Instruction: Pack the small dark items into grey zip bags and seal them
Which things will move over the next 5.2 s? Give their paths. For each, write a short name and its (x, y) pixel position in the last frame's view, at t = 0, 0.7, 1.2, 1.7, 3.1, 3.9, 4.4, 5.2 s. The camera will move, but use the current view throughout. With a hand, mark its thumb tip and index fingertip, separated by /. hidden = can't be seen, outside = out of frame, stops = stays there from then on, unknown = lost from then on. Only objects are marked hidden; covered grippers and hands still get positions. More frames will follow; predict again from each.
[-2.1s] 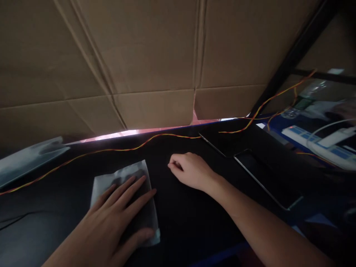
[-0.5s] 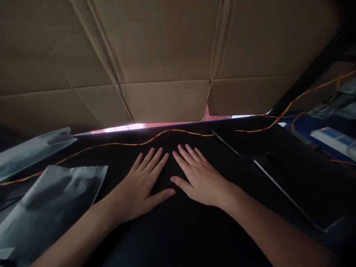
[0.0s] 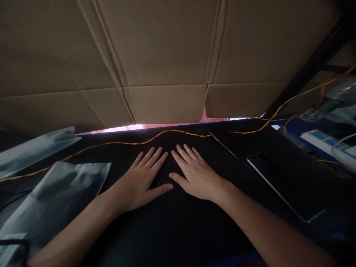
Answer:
frosted grey zip bag with barcode label: (56, 202) (126, 216) (151, 189) (135, 175) (157, 191) (144, 185) (92, 185) (68, 174)
small black fabric garment: hidden hidden (155, 194) (146, 175) (164, 188) (186, 168) (187, 165) (167, 172)
left hand: (172, 187)/(168, 153) (144, 209)/(148, 178) (166, 173)/(170, 157) (135, 173)/(147, 166) unknown
right hand: (168, 175)/(172, 151) (169, 174)/(172, 152) (177, 188)/(163, 175) (156, 191)/(162, 192) (186, 156)/(182, 157) (184, 160)/(184, 155) (188, 149)/(193, 143) (189, 155)/(183, 146)

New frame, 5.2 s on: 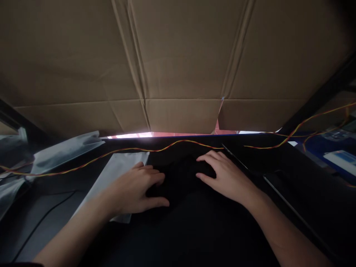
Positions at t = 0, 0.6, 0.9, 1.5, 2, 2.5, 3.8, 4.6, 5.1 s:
small black fabric garment: (184, 182) (179, 183) (178, 182) (182, 203) (179, 204) (177, 198) (183, 192) (195, 189) (201, 187)
left hand: (166, 198)/(154, 194) (156, 206)/(149, 190) (153, 191)/(152, 185) (154, 243)/(162, 225) (165, 211)/(160, 193) (155, 171)/(160, 166) (119, 218)/(136, 213) (164, 189)/(165, 189) (165, 190)/(163, 188)
right hand: (205, 167)/(199, 157) (202, 184)/(208, 191) (202, 184)/(203, 188) (206, 227)/(205, 224) (190, 187)/(185, 166) (198, 173)/(189, 162) (228, 206)/(222, 207) unknown

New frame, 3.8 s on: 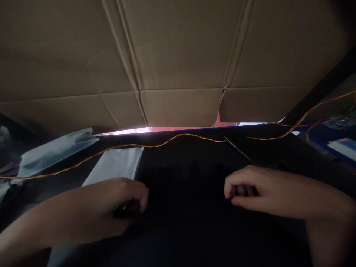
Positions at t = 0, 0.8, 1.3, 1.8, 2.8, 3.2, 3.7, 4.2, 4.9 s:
frosted grey zip bag with barcode label: (106, 177) (106, 177) (106, 177) (106, 177) (106, 177) (106, 177) (109, 187) (143, 219) (136, 204)
small black fabric garment: (186, 189) (200, 185) (205, 182) (196, 185) (194, 187) (174, 197) (185, 205) stops
left hand: (118, 220)/(136, 214) (166, 187)/(166, 187) (167, 188)/(165, 186) (167, 188)/(165, 186) (164, 174)/(164, 176) (163, 170)/(161, 174) (133, 166)/(135, 149) (165, 175)/(165, 181) (135, 159)/(123, 182)

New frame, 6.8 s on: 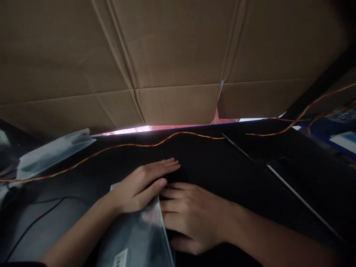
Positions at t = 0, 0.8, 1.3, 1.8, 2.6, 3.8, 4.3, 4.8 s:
frosted grey zip bag with barcode label: (136, 231) (169, 198) (171, 196) (165, 190) (159, 192) (146, 234) (150, 227) (153, 226)
small black fabric garment: (167, 215) (171, 203) (172, 200) (165, 194) (163, 195) hidden (171, 219) (170, 210)
left hand: (165, 183)/(181, 168) (172, 213)/(185, 167) (176, 200)/(189, 168) (168, 199)/(181, 164) (161, 195)/(174, 159) (173, 178)/(172, 180) (164, 160)/(162, 172) (161, 157)/(159, 168)
right hand: (166, 245)/(157, 229) (167, 219)/(155, 205) (163, 210)/(159, 202) (172, 206)/(161, 187) (184, 189)/(185, 171) (171, 179)/(177, 180) (170, 228)/(164, 174) (170, 219)/(166, 182)

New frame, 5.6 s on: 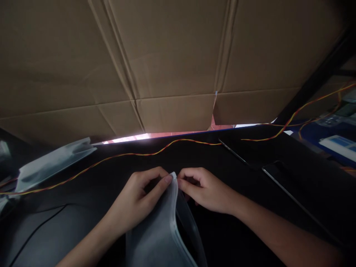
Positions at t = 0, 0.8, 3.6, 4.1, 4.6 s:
frosted grey zip bag with barcode label: (157, 231) (154, 223) (67, 229) stops
small black fabric garment: (179, 234) (155, 223) (74, 224) stops
left hand: (173, 176)/(172, 189) (155, 159)/(150, 173) (186, 179)/(182, 184) (181, 177)/(178, 177) (188, 180)/(182, 159)
right hand: (173, 184)/(179, 190) (176, 220)/(193, 221) unknown

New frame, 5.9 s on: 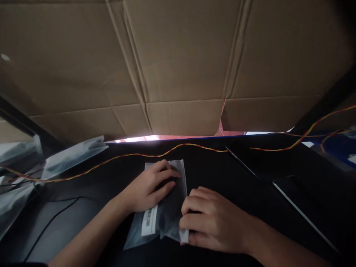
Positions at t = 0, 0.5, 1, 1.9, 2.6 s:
frosted grey zip bag with barcode label: (160, 206) (167, 198) (180, 213) (129, 204) (105, 201)
small black fabric garment: (167, 205) (171, 192) (183, 206) (206, 183) (198, 191)
left hand: (173, 183)/(180, 181) (176, 226)/(164, 241) unknown
right hand: (181, 243)/(183, 230) (188, 210)/(196, 222) (205, 176)/(201, 178) (218, 167)/(215, 164) (211, 174)/(209, 167)

